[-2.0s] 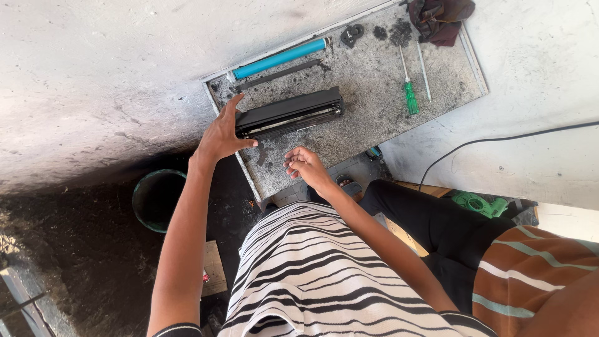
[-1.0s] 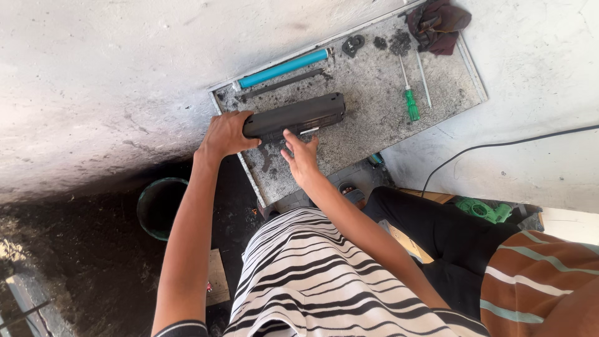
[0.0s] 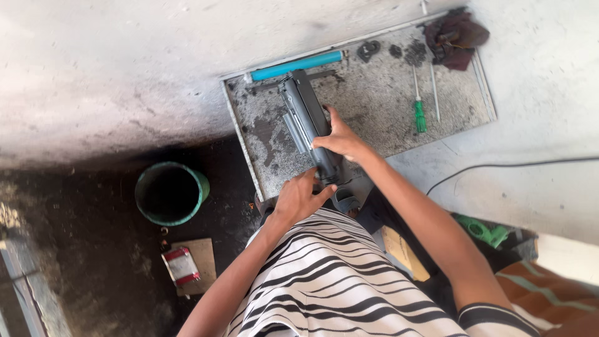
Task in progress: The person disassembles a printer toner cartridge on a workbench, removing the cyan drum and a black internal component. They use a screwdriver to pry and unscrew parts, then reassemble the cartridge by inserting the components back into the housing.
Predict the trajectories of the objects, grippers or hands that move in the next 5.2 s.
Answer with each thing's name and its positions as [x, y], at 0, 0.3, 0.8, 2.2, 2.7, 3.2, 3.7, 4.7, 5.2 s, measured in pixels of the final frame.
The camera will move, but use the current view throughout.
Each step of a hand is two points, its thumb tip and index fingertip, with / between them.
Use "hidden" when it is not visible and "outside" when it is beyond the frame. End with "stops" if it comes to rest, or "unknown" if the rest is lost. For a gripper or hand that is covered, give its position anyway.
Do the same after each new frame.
black toner cartridge: [311, 126] [300, 131] [301, 136] [302, 114] [303, 110] [302, 111] [301, 108] [300, 112] [298, 114]
green-handled screwdriver: [417, 98] [417, 98] [417, 98] [398, 109] [380, 144] [381, 143] [381, 145] [387, 153] [374, 148]
left hand: [335, 190]/[314, 171] [334, 187]/[319, 168] [281, 174]/[265, 153] [323, 143]/[335, 104] [324, 142]/[335, 98] [324, 142]/[329, 102] [322, 139]/[327, 103] [323, 140]/[331, 103] [324, 141]/[330, 113]
right hand: [314, 144]/[323, 105] [314, 149]/[300, 102] [312, 155]/[298, 105] [409, 133]/[406, 128] [395, 160]/[394, 154] [395, 160]/[393, 155] [395, 164]/[393, 157] stops

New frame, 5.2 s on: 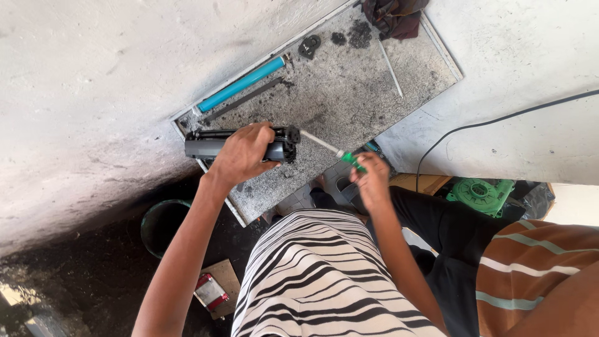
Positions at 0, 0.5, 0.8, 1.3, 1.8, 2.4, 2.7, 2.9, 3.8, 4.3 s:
black toner cartridge: [241, 144] [246, 148] [248, 147] [248, 150] [249, 150] [258, 153] [260, 154] [252, 155] [247, 151] [245, 153]
green-handled screwdriver: [337, 152] [352, 123] [344, 129] [339, 132] [336, 132] [361, 163] [356, 171] [349, 170] [346, 165] [346, 164]
left hand: [280, 160]/[271, 136] [283, 171]/[283, 144] [285, 173]/[287, 145] [287, 173]/[290, 148] [289, 173]/[291, 148] [293, 178]/[303, 150] [295, 180]/[302, 148] [293, 179]/[300, 144] [285, 176]/[288, 138] [284, 179]/[287, 139]
right hand: [362, 158]/[360, 157] [372, 119]/[374, 114] [359, 126]/[362, 120] [350, 127]/[357, 121] [350, 126]/[354, 124] [385, 170]/[385, 171] [377, 176]/[376, 176] [372, 173]/[371, 175] [369, 170]/[368, 170] [369, 168]/[368, 169]

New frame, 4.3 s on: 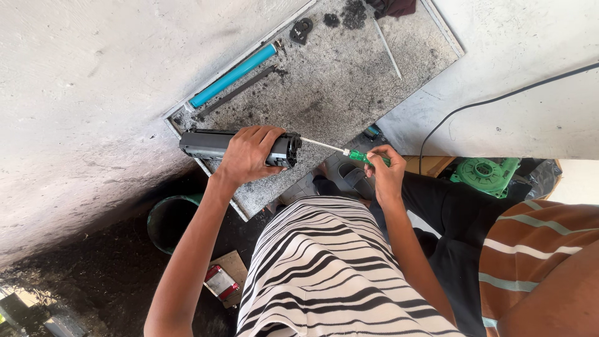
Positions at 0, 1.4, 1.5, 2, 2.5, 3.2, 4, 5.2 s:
green-handled screwdriver: [345, 152] [347, 140] [347, 141] [348, 140] [348, 134] [347, 139] [350, 138] [350, 135]
left hand: [282, 171]/[281, 130] [292, 168]/[292, 132] stops
right hand: [369, 154]/[368, 154] [371, 134]/[368, 143] [367, 135]/[368, 145] [371, 132]/[366, 141] [366, 133]/[370, 130] [374, 130]/[367, 139] [371, 139]/[370, 132] [372, 139]/[375, 132]

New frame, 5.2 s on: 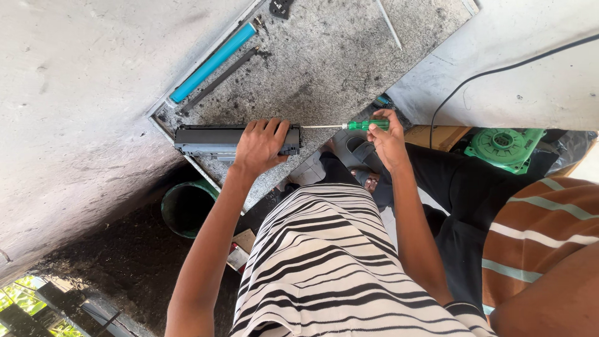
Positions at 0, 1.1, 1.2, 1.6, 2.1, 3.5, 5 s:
green-handled screwdriver: [344, 125] [345, 133] [345, 131] [346, 131] [339, 100] [317, 80] [317, 80]
thin silver metal rod: [387, 20] [387, 20] [387, 20] [387, 20] [387, 20] [395, 1] [330, 92]
left hand: [286, 160]/[283, 123] [287, 159]/[286, 120] [287, 160]/[285, 120] [287, 160]/[285, 119] [288, 158]/[292, 123] [296, 143]/[283, 116] [297, 138]/[285, 114]
right hand: [372, 126]/[377, 117] [375, 127]/[370, 131] [373, 125]/[371, 127] [369, 134]/[375, 120] [361, 113]/[367, 107] [405, 15]/[411, 8] [322, 99]/[326, 95]

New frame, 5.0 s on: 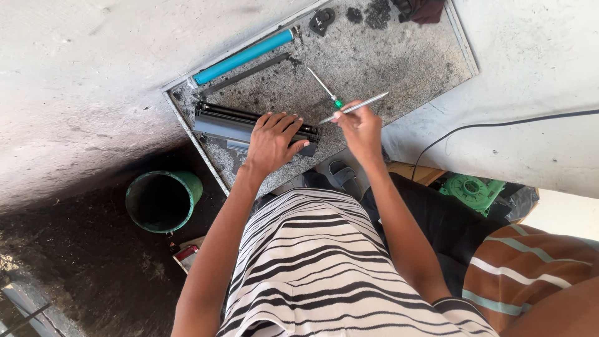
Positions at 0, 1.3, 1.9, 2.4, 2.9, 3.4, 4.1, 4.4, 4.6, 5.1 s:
thin silver metal rod: [354, 108] [326, 129] [326, 132] [358, 123] [349, 124] [344, 123] [330, 124] [354, 114] [352, 113] [347, 97]
right hand: [337, 114]/[341, 111] [317, 130]/[320, 131] [315, 133]/[318, 132] [345, 122]/[347, 123] [335, 125]/[338, 125] [327, 124]/[332, 124] [321, 128]/[323, 128] [343, 115]/[344, 114] [345, 113]/[345, 116] [336, 109]/[337, 105]

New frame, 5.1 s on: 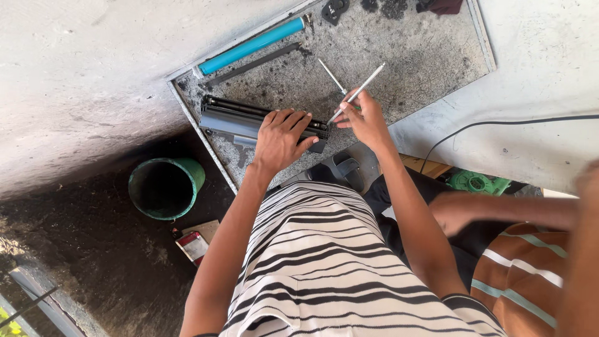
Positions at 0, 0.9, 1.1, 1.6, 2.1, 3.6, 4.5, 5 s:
green-handled screwdriver: [342, 89] [342, 89] [342, 89] [342, 89] [380, 122] [365, 147] [357, 150] [357, 148]
thin silver metal rod: [357, 93] [369, 91] [403, 45] [391, 63] stops
left hand: [317, 141]/[307, 115] [315, 141]/[306, 116] [319, 144]/[307, 112] [304, 157]/[309, 119] [308, 157]/[313, 119] [298, 160]/[305, 116] stops
right hand: [344, 105]/[345, 100] [358, 95]/[359, 96] [396, 66]/[401, 66] [364, 97]/[377, 86] [401, 132]/[407, 126] [388, 154]/[392, 151] [379, 153]/[380, 154] [378, 155]/[382, 152]

